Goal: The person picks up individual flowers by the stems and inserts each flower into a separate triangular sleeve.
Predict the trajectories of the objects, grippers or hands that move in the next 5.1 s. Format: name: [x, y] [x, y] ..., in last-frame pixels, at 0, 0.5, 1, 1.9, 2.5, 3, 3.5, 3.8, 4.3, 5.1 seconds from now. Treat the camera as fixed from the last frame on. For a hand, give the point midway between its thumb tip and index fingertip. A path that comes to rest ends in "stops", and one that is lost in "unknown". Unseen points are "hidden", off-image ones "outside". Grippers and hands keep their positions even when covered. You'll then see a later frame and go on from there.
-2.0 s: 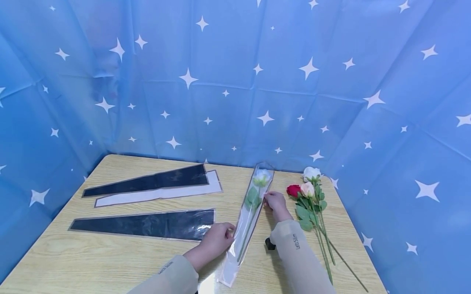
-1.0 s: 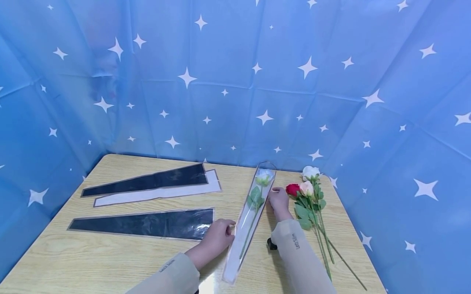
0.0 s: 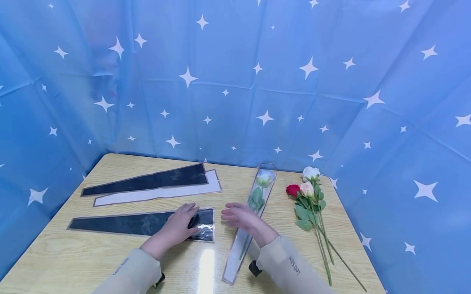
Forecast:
left hand: [206, 218] [205, 225] [205, 225] [214, 218] [214, 219] [214, 217] [214, 214] stops
right hand: [232, 209] [229, 219] [225, 216] [216, 218] [216, 217] [215, 218] [219, 220] [220, 216] [219, 217] [218, 219]

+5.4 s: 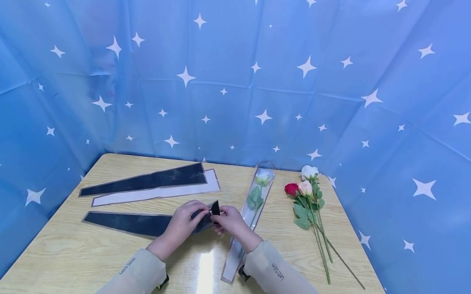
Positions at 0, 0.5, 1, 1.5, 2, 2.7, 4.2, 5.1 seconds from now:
peach rose: [311, 213] [311, 213] [311, 213] [312, 212] [310, 211] [311, 211] [309, 188] [310, 189]
right hand: [216, 217] [237, 205] [296, 205] [322, 220] [324, 219] [324, 219] [321, 189] [319, 184]

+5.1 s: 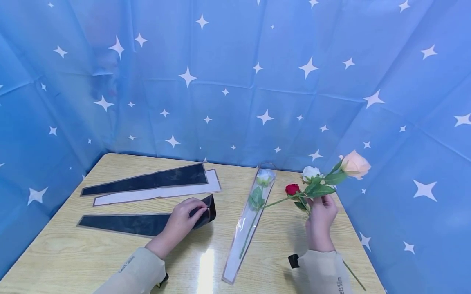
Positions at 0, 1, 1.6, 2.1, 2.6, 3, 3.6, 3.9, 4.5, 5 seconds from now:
black triangular sleeve: [155, 225] [156, 225] [158, 224] [160, 224] [161, 223] [161, 223] [163, 221] [162, 222] [166, 218] [165, 222]
peach rose: [313, 190] [279, 194] [260, 198] [251, 200] [249, 201] [248, 202] [245, 203] [243, 204] [231, 205] [230, 207]
right hand: [321, 185] [289, 192] [269, 197] [261, 199] [261, 200] [261, 199] [260, 198] [258, 199] [247, 202] [247, 203]

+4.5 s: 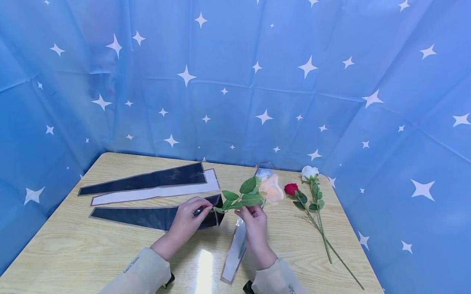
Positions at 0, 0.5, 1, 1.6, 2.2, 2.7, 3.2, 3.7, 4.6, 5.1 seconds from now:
peach rose: [230, 205] [229, 207] [222, 208] [220, 209] [220, 210] [215, 212] [214, 213] [214, 212] [212, 212] [209, 209]
left hand: [218, 208] [218, 207] [220, 206] [219, 204] [219, 204] [219, 203] [220, 202] [221, 201] [223, 199] [218, 195]

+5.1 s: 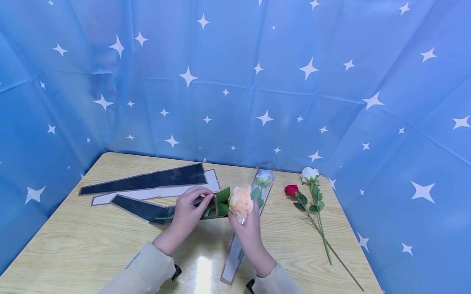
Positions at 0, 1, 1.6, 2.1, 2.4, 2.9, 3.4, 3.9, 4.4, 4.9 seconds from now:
peach rose: [210, 210] [205, 208] [205, 207] [204, 205] [202, 205] [180, 212] stops
left hand: [219, 195] [216, 193] [217, 195] [221, 196] [222, 196] [226, 198] [227, 199] [228, 200] [228, 199] [231, 203]
right hand: [241, 202] [242, 212] [242, 216] [233, 220] [230, 219] [227, 220] [226, 218] [225, 218] [229, 228] [229, 224]

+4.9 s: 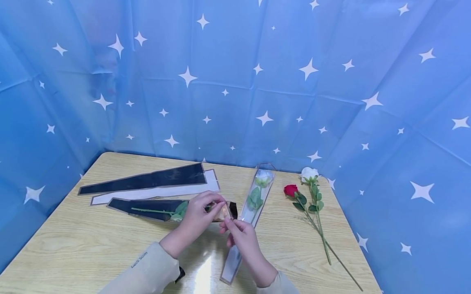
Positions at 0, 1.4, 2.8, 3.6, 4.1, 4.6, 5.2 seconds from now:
black triangular sleeve: [173, 210] [183, 211] [211, 206] [230, 206] [226, 211] [227, 211] [230, 217]
peach rose: [180, 212] [192, 213] [215, 203] [234, 197] [230, 198] [231, 200] [234, 208]
left hand: [231, 203] [201, 199] [213, 195] [220, 223] [228, 224] [231, 224] [228, 219]
right hand: [228, 223] [236, 223] [239, 201] [261, 178] [254, 181] [249, 192] [253, 196]

